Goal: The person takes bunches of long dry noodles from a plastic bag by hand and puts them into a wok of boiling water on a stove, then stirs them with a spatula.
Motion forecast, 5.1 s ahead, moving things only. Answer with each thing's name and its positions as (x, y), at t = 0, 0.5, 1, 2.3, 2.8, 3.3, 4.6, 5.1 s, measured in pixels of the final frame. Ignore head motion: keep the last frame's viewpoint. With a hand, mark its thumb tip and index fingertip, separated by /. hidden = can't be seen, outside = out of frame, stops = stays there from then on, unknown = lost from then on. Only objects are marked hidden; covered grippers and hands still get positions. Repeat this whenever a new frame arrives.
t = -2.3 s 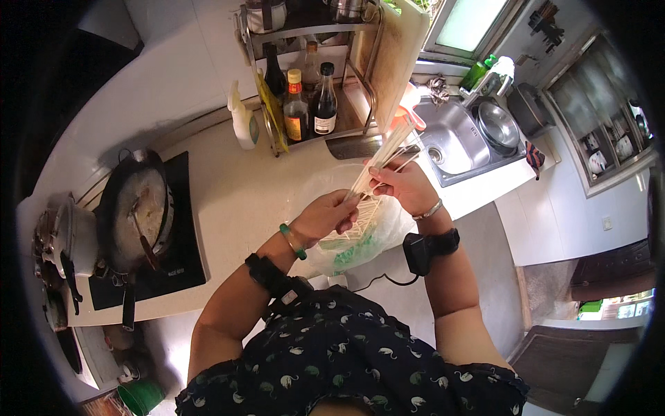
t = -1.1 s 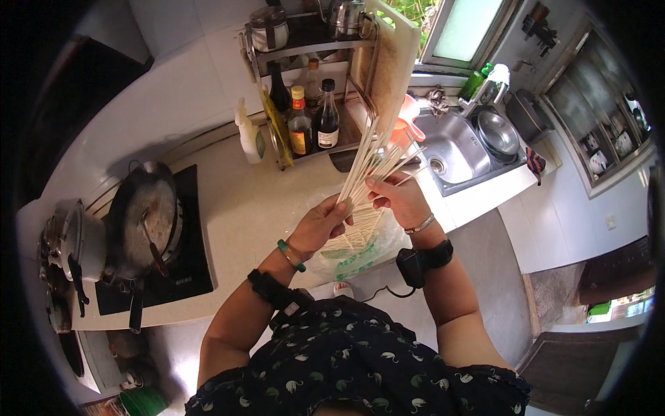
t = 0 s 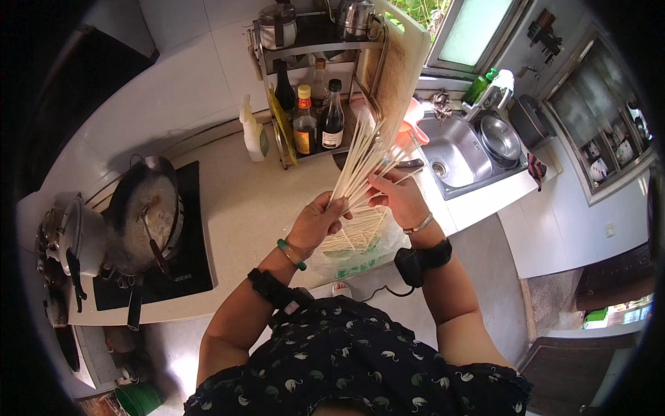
bunch of dry noodles: (364, 167) (377, 180) (388, 166) (298, 178) (264, 217) (271, 231) (165, 211) (175, 214)
left hand: (343, 200)/(348, 204) (347, 206)/(354, 213) (300, 196)/(312, 192) (261, 216)/(263, 205) (203, 251)/(207, 243) (219, 275)/(223, 272) (222, 309)/(228, 307) (267, 290)/(267, 290)
right hand: (375, 174)/(368, 177) (378, 162)/(365, 172) (405, 145)/(389, 149) (298, 150)/(292, 159) (248, 217)/(252, 221) (257, 234)/(263, 236) (158, 203)/(176, 183) (286, 244)/(285, 238)

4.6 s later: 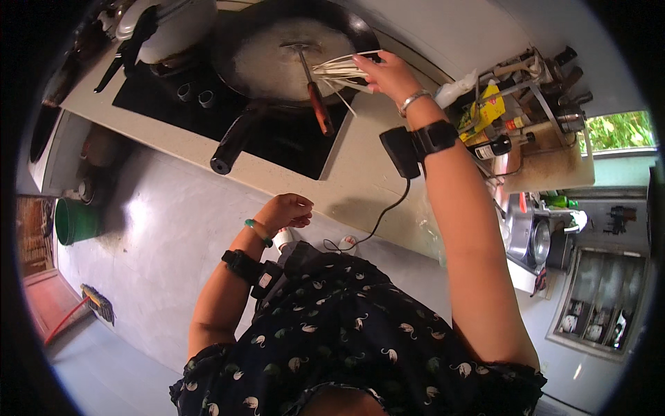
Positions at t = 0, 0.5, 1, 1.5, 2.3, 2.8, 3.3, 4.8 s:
bunch of dry noodles: (341, 70) (350, 83) (350, 83) (350, 83) (350, 83) (350, 83) hidden hidden
clear plastic noodle bag with green print: (479, 233) (479, 233) (479, 233) (479, 233) (483, 249) (465, 237) (517, 248) (156, 283)
metal spatula with red handle: (311, 83) (311, 83) (311, 83) (311, 83) (311, 83) (311, 83) (311, 83) (317, 62)
left hand: (308, 206)/(311, 206) (358, 216)/(352, 215) (356, 211)/(353, 211) (356, 206)/(351, 207) (475, 219)/(472, 216) (449, 208)/(448, 192) (518, 210)/(519, 187) (126, 268)/(125, 265)
right hand: (356, 59)/(372, 59) (396, 191)/(396, 185) (450, 192)/(450, 190) (484, 238)/(488, 234) (494, 262)/(499, 259) (493, 241)/(488, 245) (532, 225)/(530, 222) (349, 85)/(356, 99)

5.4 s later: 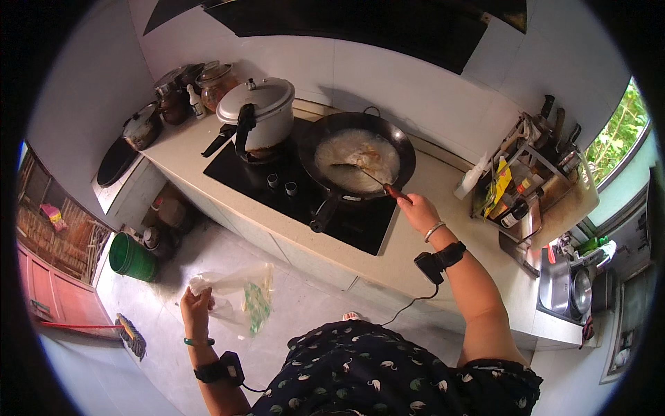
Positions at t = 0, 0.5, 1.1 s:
metal spatula with red handle: (374, 179) (389, 160) (385, 169)
right hand: (398, 199)/(404, 209) (408, 179)/(413, 186) (393, 181)/(401, 188)

